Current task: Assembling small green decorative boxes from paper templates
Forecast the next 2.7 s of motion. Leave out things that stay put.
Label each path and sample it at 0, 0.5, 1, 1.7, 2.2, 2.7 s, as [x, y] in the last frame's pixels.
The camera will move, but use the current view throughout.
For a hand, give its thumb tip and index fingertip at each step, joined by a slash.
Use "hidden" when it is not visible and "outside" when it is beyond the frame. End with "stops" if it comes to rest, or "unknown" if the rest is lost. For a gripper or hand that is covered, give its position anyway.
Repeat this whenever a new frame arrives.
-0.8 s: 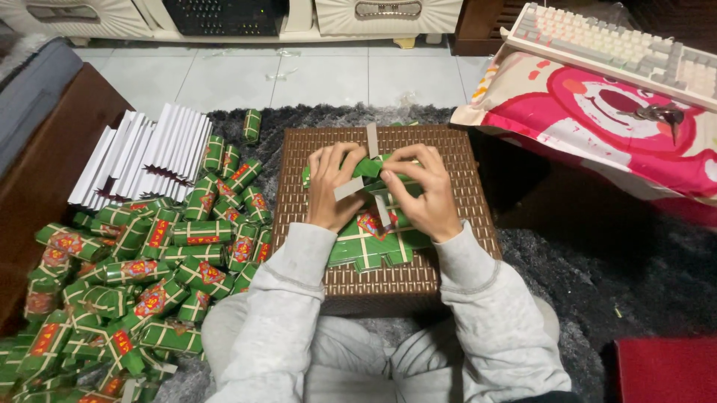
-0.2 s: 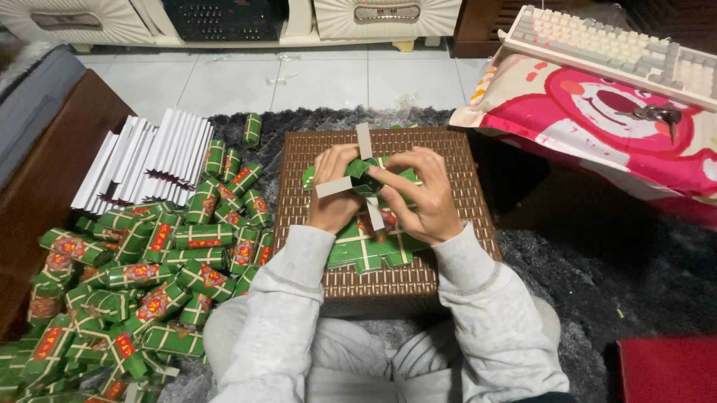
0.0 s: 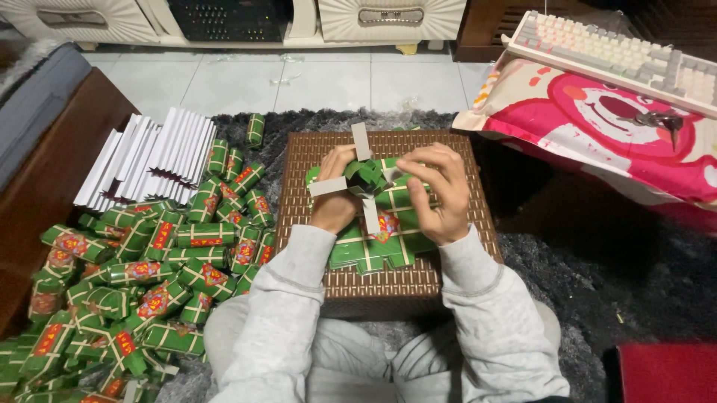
left hand: [371, 173]/[365, 157] [395, 196]/[377, 164] [396, 200]/[380, 155] [393, 199]/[381, 157] [389, 191]/[376, 148] [366, 172]/[371, 147]
right hand: [410, 182]/[397, 164] [390, 183]/[418, 127] [382, 197]/[393, 155] [389, 189]/[393, 166] [416, 179]/[391, 167] [400, 171]/[386, 162]

